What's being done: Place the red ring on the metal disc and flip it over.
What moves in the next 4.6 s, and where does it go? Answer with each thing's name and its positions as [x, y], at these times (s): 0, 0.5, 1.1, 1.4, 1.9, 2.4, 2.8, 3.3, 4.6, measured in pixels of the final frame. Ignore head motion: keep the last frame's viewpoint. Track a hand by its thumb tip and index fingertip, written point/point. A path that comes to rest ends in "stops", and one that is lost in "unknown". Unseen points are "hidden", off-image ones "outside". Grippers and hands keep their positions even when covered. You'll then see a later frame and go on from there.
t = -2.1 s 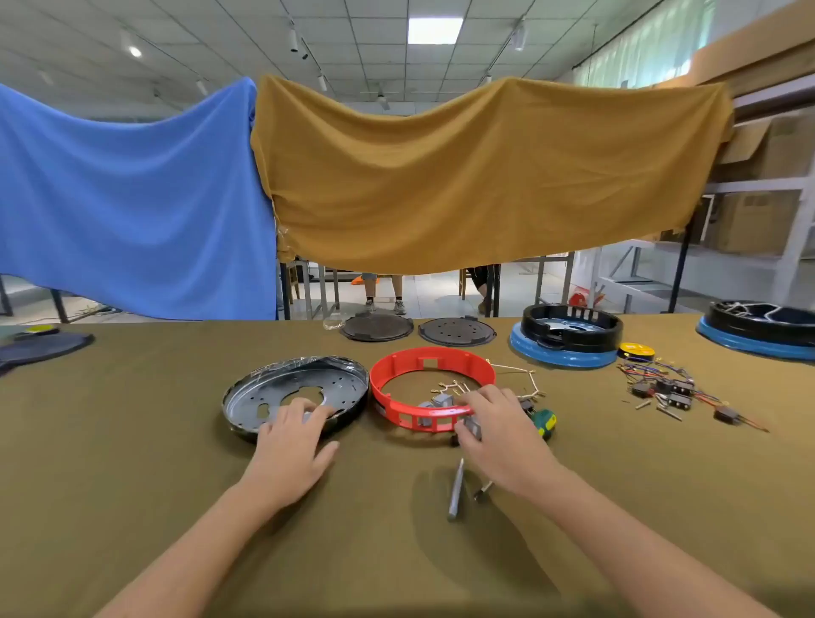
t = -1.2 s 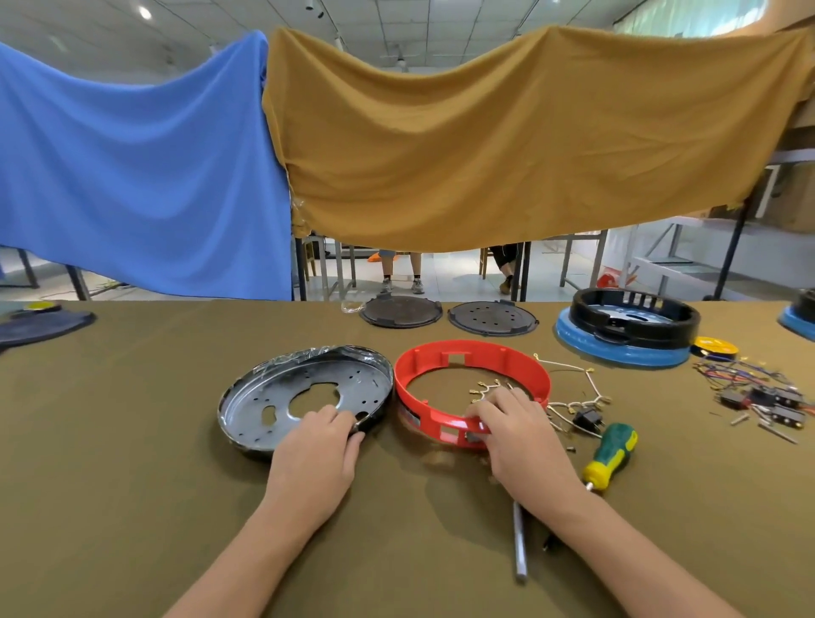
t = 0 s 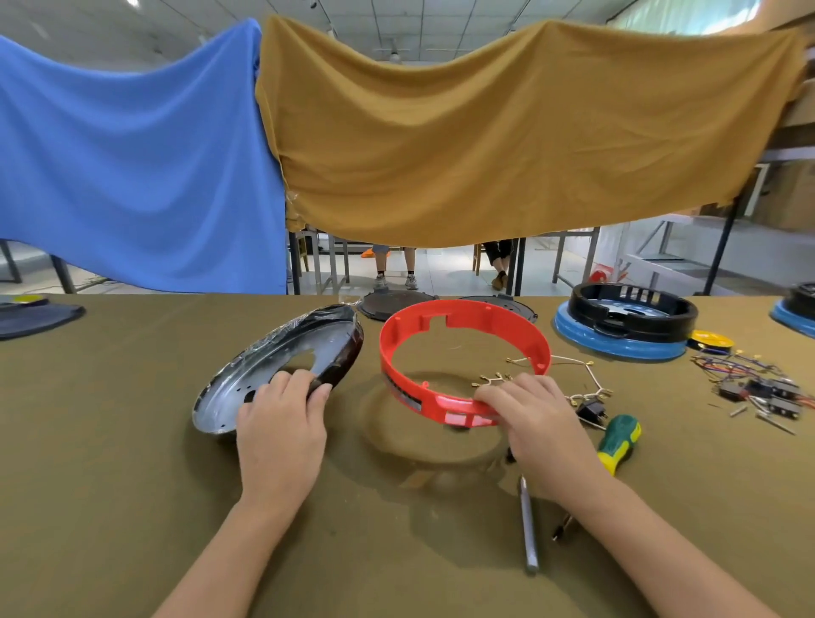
red plastic ring: [463, 361] [390, 397] [438, 363] [435, 359] [413, 371] [400, 348] [392, 361] [404, 296] [365, 389]
perforated metal disc: [279, 368] [271, 349] [290, 373] [282, 366] [315, 386] [365, 408] stops
left hand: [317, 388]/[312, 395] [292, 370]/[293, 375] [208, 382]/[238, 375] [199, 378]/[224, 370] [259, 384]/[273, 386] [297, 405]/[286, 420] [269, 349]/[308, 337] [296, 361]/[276, 330] [276, 381]/[273, 384]
right hand: [503, 402]/[482, 399] [438, 434]/[415, 437] [478, 411]/[467, 391] [467, 406]/[459, 400] [451, 418]/[437, 414] [466, 395]/[461, 375] [453, 400]/[439, 396] [473, 320]/[464, 315] [447, 374]/[421, 369]

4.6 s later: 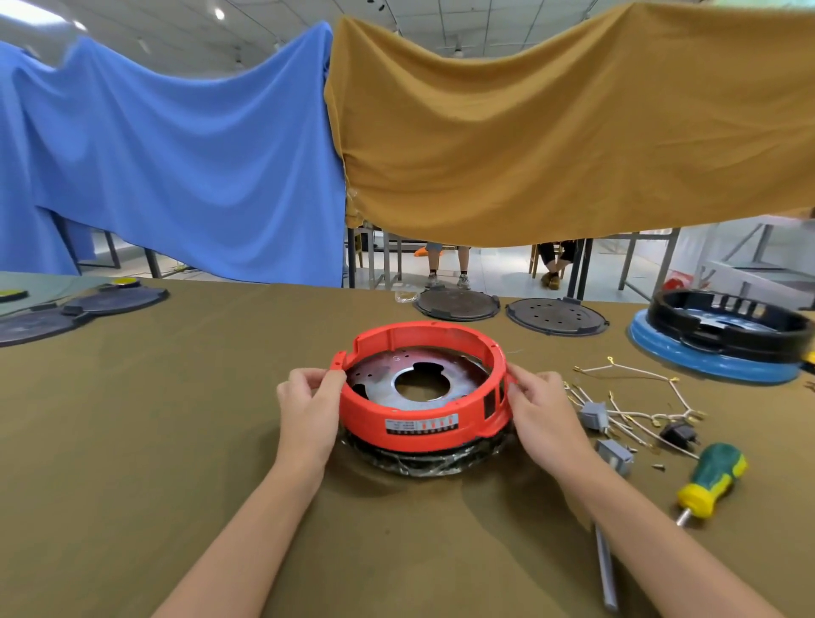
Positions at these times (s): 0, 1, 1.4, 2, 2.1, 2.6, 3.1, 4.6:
red plastic ring: [423, 386] [425, 381] [424, 379] [423, 380] [423, 380] [426, 373] [424, 335] [435, 441]
perforated metal disc: [422, 401] [422, 401] [422, 401] [424, 397] [425, 396] [426, 386] [426, 339] [444, 373]
left hand: [335, 370]/[332, 373] [354, 368]/[353, 351] [352, 363]/[349, 345] [354, 365]/[350, 349] [352, 362]/[345, 347] [348, 356]/[352, 343] [367, 364]/[347, 325] [386, 365]/[375, 351]
right hand: [511, 377]/[482, 371] [498, 364]/[484, 347] [497, 365]/[485, 347] [499, 367]/[480, 363] [499, 364]/[481, 372] [502, 364]/[490, 399] [510, 368]/[503, 330] [523, 368]/[521, 351]

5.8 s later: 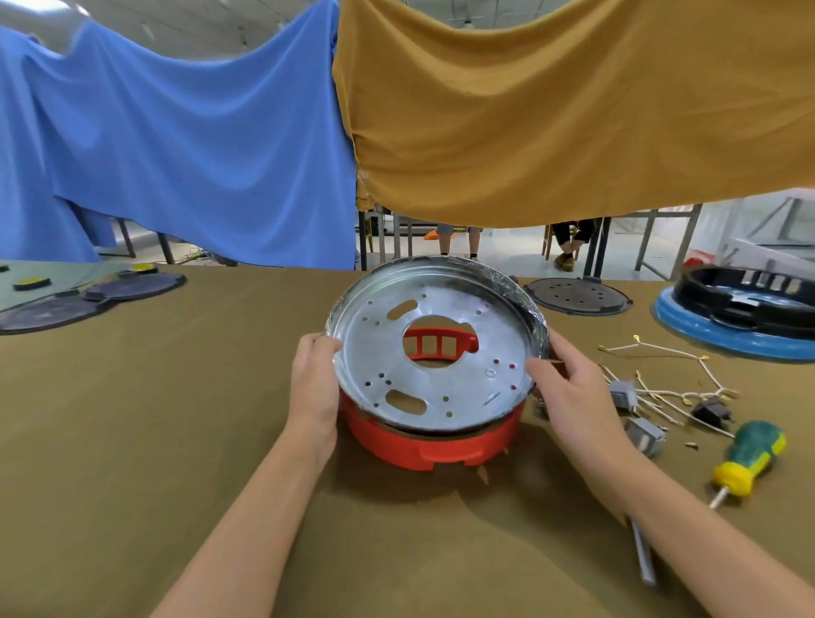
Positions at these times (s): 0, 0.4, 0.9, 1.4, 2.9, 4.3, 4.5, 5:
red plastic ring: [430, 440] [433, 441] [430, 443] [460, 444] hidden hidden hidden [446, 448]
perforated metal disc: [437, 345] [440, 350] [435, 361] [444, 349] [466, 324] [467, 326] [467, 326] [437, 358]
left hand: [342, 346]/[342, 349] [344, 341]/[345, 347] [336, 356]/[331, 370] [348, 358]/[346, 354] [394, 360]/[377, 315] [396, 360]/[374, 316] [396, 361]/[376, 316] [368, 382]/[368, 352]
right hand: [530, 361]/[516, 320] [535, 355]/[509, 343] [528, 362]/[500, 341] [540, 363]/[521, 318] [578, 339]/[568, 298] [577, 340]/[571, 296] [576, 341]/[569, 296] [535, 357]/[512, 337]

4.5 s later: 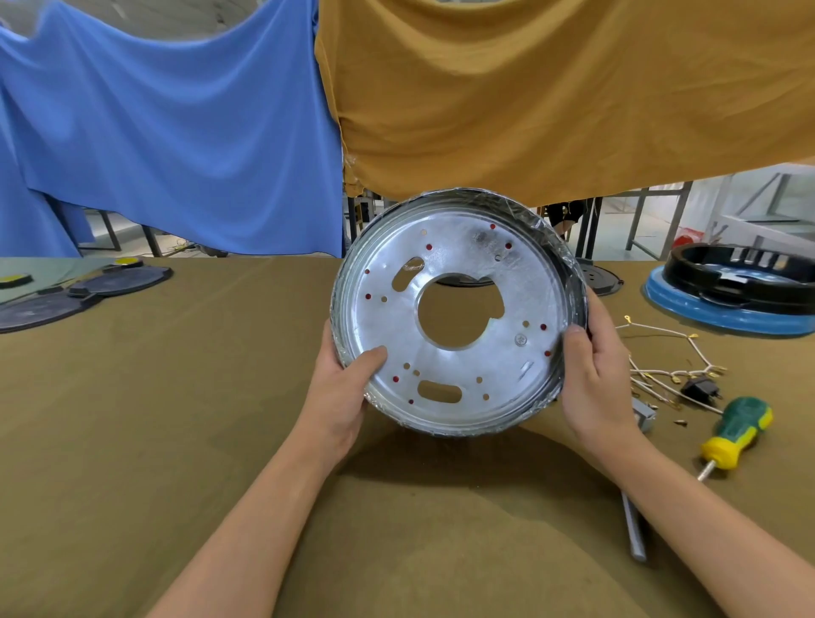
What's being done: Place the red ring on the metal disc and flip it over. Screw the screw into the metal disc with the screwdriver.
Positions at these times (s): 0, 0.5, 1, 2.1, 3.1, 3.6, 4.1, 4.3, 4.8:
red plastic ring: hidden [441, 433] [434, 436] [432, 392] [443, 427] [448, 443] [448, 442] [449, 439] [466, 434]
perforated metal disc: [458, 312] [429, 346] [430, 351] [453, 304] [451, 316] [439, 353] stops
left hand: [388, 350]/[366, 305] [361, 372]/[359, 342] [359, 375]/[365, 345] [376, 339]/[363, 303] [380, 350]/[368, 309] [364, 377]/[370, 356] [369, 384]/[376, 369] [370, 366]/[376, 361] [360, 334]/[384, 339]
right hand: [567, 324]/[560, 280] [527, 341]/[503, 322] [529, 357]/[499, 348] [565, 321]/[560, 274] [560, 327]/[543, 288] [545, 351]/[544, 370] [545, 352]/[548, 368] [543, 330]/[544, 372] [622, 345]/[606, 352]

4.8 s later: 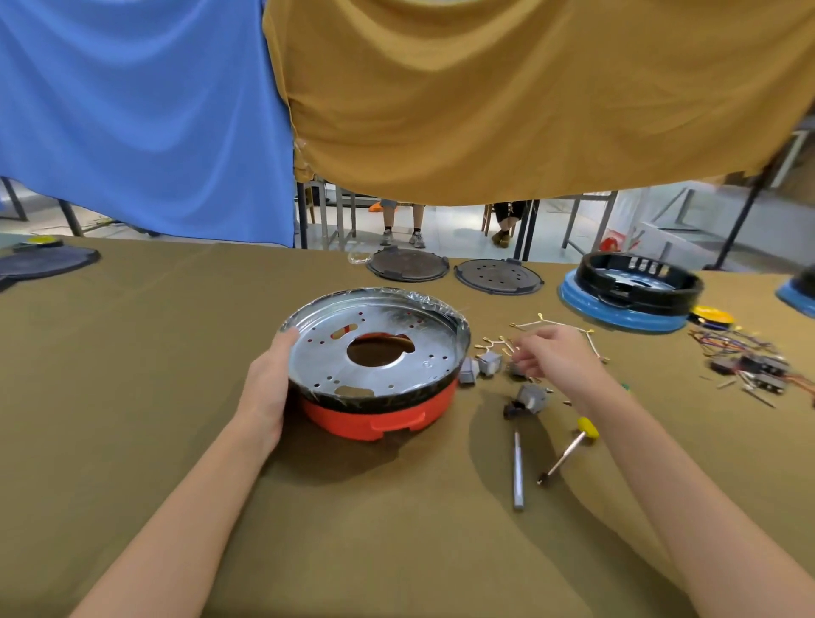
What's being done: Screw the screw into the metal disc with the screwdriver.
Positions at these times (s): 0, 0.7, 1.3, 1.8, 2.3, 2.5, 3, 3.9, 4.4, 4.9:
green and yellow screwdriver: [586, 429] [600, 407] [593, 375] [466, 306] [431, 273] [422, 271] [440, 286] [448, 286] [418, 292] [383, 278]
small dark screw: [567, 403] [567, 403] hidden hidden [412, 291] [412, 289] [402, 288] [383, 285] [355, 330] [339, 383]
left hand: [300, 327]/[323, 332] [395, 384]/[389, 343] [402, 398]/[392, 389] [402, 342]/[405, 334] [412, 297]/[410, 285] [408, 292]/[410, 279] [388, 277]/[394, 269] [381, 286]/[384, 278] [350, 329]/[354, 325] [327, 380]/[337, 379]
right hand: [525, 339]/[514, 345] [591, 418]/[581, 404] [565, 384]/[577, 395] [429, 323]/[431, 331] [408, 292]/[409, 296] [407, 284]/[410, 293] [426, 281]/[430, 305] [440, 300]/[442, 307] [434, 311]/[417, 282] [399, 283]/[411, 227]

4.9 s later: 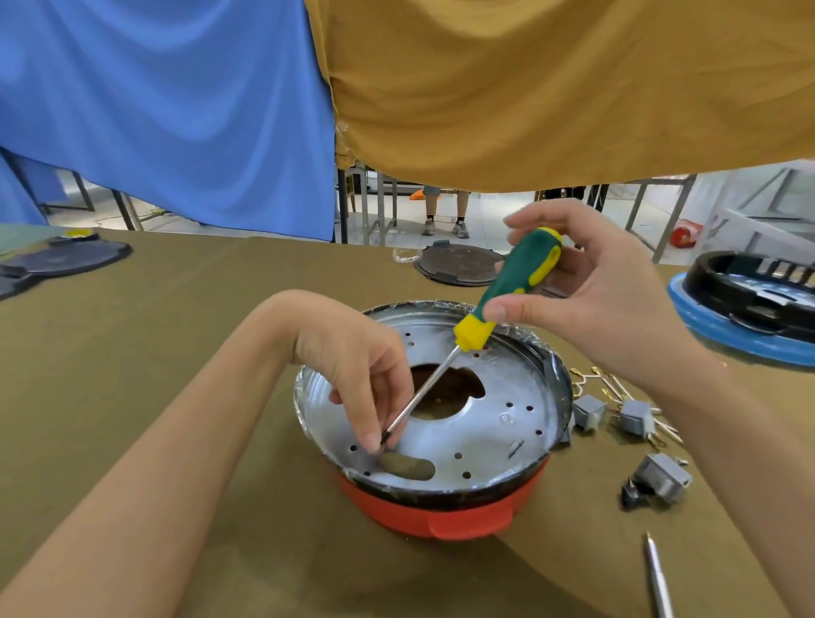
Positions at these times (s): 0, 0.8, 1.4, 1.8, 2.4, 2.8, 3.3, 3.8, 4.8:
perforated metal disc: [433, 400] [433, 400] [433, 400] [433, 400] [433, 404] [449, 409] stops
green and yellow screwdriver: [476, 327] [432, 339] [406, 344] [382, 343] [397, 344] [393, 349] [393, 350] [395, 348] [403, 344]
small dark screw: [385, 437] [372, 465] [368, 468] stops
left hand: [370, 449]/[384, 444] [368, 478]/[378, 472] [367, 478]/[371, 465] [364, 468]/[370, 467] [319, 347]/[346, 339] [347, 350]/[371, 331] [344, 394]/[372, 345] [375, 398]/[359, 342] [384, 399]/[361, 339]
right hand: [487, 318]/[505, 228] [440, 303]/[459, 221] [388, 311]/[413, 242] [371, 317]/[371, 171] [366, 310]/[382, 171] [384, 276]/[380, 197] [393, 259]/[382, 195] [413, 268]/[382, 192] [403, 244]/[391, 188]

